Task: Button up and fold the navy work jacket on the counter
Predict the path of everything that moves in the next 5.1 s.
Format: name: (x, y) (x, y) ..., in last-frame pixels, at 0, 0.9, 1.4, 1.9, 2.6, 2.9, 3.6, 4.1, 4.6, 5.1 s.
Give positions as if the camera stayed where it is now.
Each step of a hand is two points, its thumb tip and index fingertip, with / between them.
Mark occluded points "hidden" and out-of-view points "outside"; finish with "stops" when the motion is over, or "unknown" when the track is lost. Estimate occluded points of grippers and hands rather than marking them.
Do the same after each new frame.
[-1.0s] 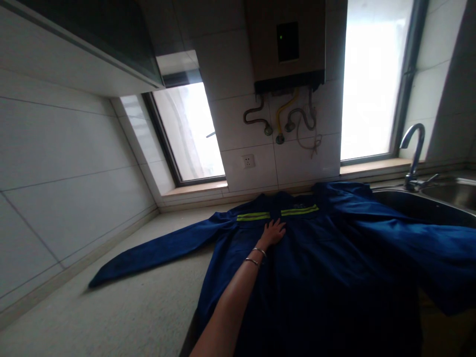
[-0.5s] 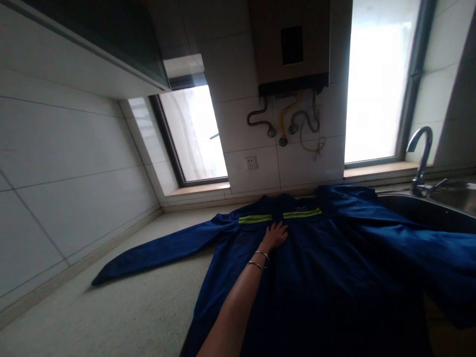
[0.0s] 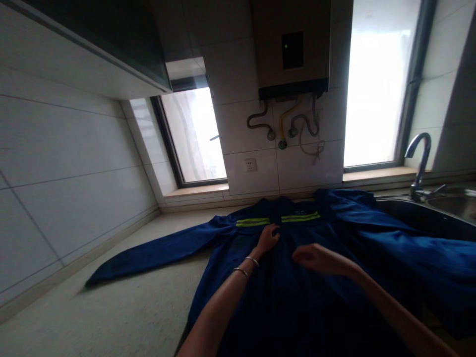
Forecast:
navy work jacket with yellow stripes: (290, 266) (280, 255) (278, 251) (277, 249) (277, 251) (277, 249) (277, 250) (277, 250) (278, 247) (279, 244)
left hand: (277, 234)/(279, 227) (252, 234)/(251, 226) unknown
right hand: (304, 263)/(294, 260) (295, 204)/(291, 202) (288, 200)/(288, 203) (283, 197)/(281, 192) (292, 212)/(294, 209) (308, 197)/(307, 196) (293, 204)/(292, 200) unknown

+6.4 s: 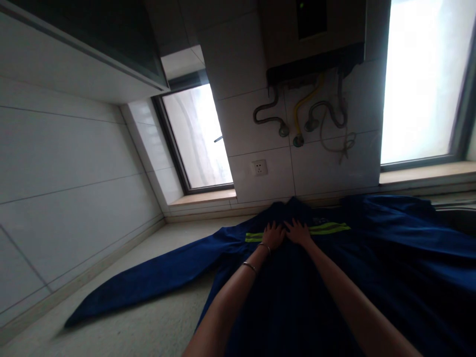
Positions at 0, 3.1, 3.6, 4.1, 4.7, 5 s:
navy work jacket with yellow stripes: (299, 278) (314, 316) (314, 322) (314, 325) (309, 314) (309, 314)
left hand: (285, 234)/(284, 226) (313, 282)/(305, 282) (305, 280)/(305, 287) (308, 279)/(299, 256) unknown
right hand: (284, 231)/(285, 222) outside unknown

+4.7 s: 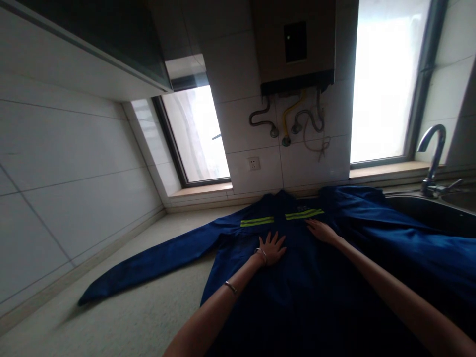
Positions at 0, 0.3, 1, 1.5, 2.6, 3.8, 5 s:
navy work jacket with yellow stripes: (289, 265) (289, 265) (289, 262) (292, 256) stops
right hand: (309, 227)/(305, 220) (308, 226)/(306, 222) (312, 221)/(308, 218) (313, 217)/(310, 217) (311, 209)/(307, 208) (311, 213)/(308, 212) (311, 220)/(306, 218)

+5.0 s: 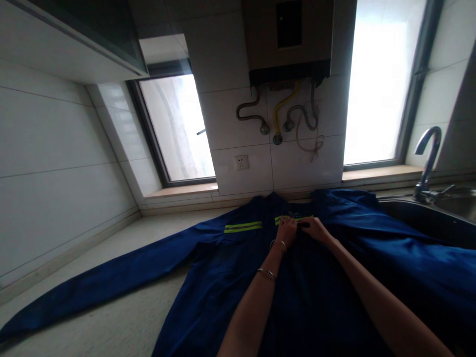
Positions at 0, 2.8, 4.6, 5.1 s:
navy work jacket with yellow stripes: (281, 268) (271, 265) stops
right hand: (302, 228)/(297, 225) (253, 193)/(255, 195) (251, 201)/(254, 200) unknown

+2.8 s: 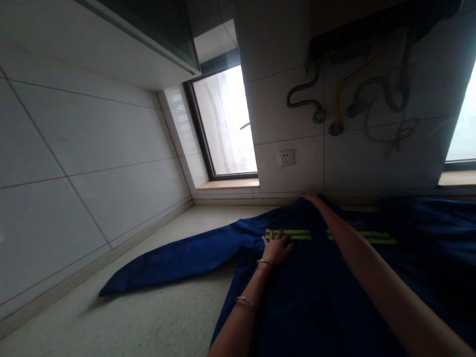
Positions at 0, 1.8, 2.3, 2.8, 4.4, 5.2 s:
navy work jacket with yellow stripes: (324, 283) (324, 282) (322, 283) (320, 283) hidden (343, 316)

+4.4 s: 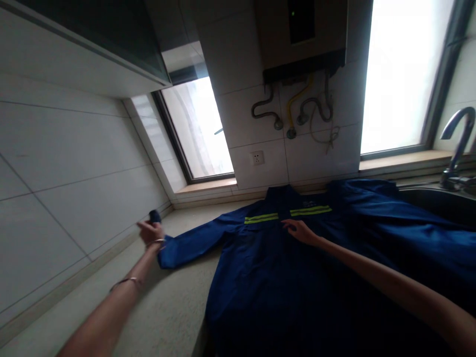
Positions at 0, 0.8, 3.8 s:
right hand: (289, 230)/(281, 223) (293, 228)/(287, 228) (287, 231)/(290, 235)

